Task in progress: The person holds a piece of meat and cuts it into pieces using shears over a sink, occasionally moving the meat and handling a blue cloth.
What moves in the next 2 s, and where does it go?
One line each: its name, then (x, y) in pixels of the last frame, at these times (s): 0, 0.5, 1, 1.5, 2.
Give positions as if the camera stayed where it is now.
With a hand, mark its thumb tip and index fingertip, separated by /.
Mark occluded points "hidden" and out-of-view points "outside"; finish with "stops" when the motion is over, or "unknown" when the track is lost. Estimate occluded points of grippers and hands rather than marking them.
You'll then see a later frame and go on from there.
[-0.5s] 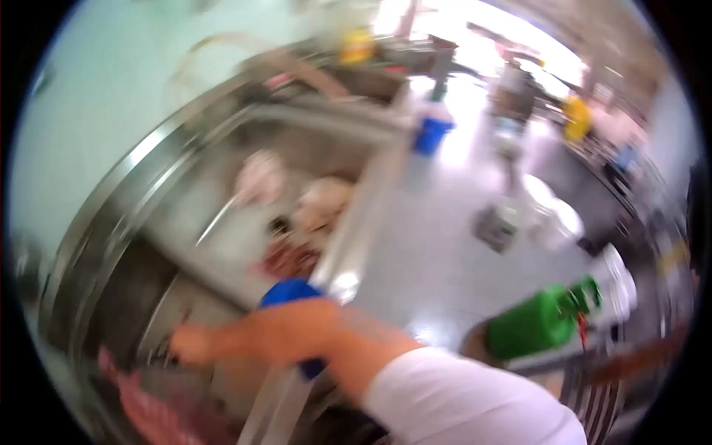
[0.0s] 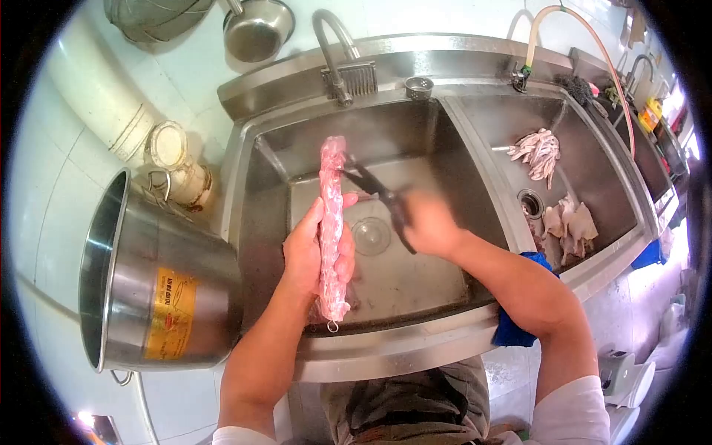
black kitchen shears: (380, 192) (400, 191) (428, 247) (403, 202) (374, 200)
long pink piece of raw meat: (332, 228) (340, 229) (369, 268) hidden hidden
long pink piece of raw meat: hidden hidden (336, 231) (327, 206) (325, 200)
left hand: (317, 201)/(352, 201) (328, 203)/(356, 206) (370, 253)/(365, 223) (325, 179)/(342, 195) (315, 189)/(331, 184)
right hand: (400, 220)/(408, 208) (400, 210)/(409, 210) (445, 249)/(448, 252) (427, 224)/(429, 222) (402, 224)/(411, 206)

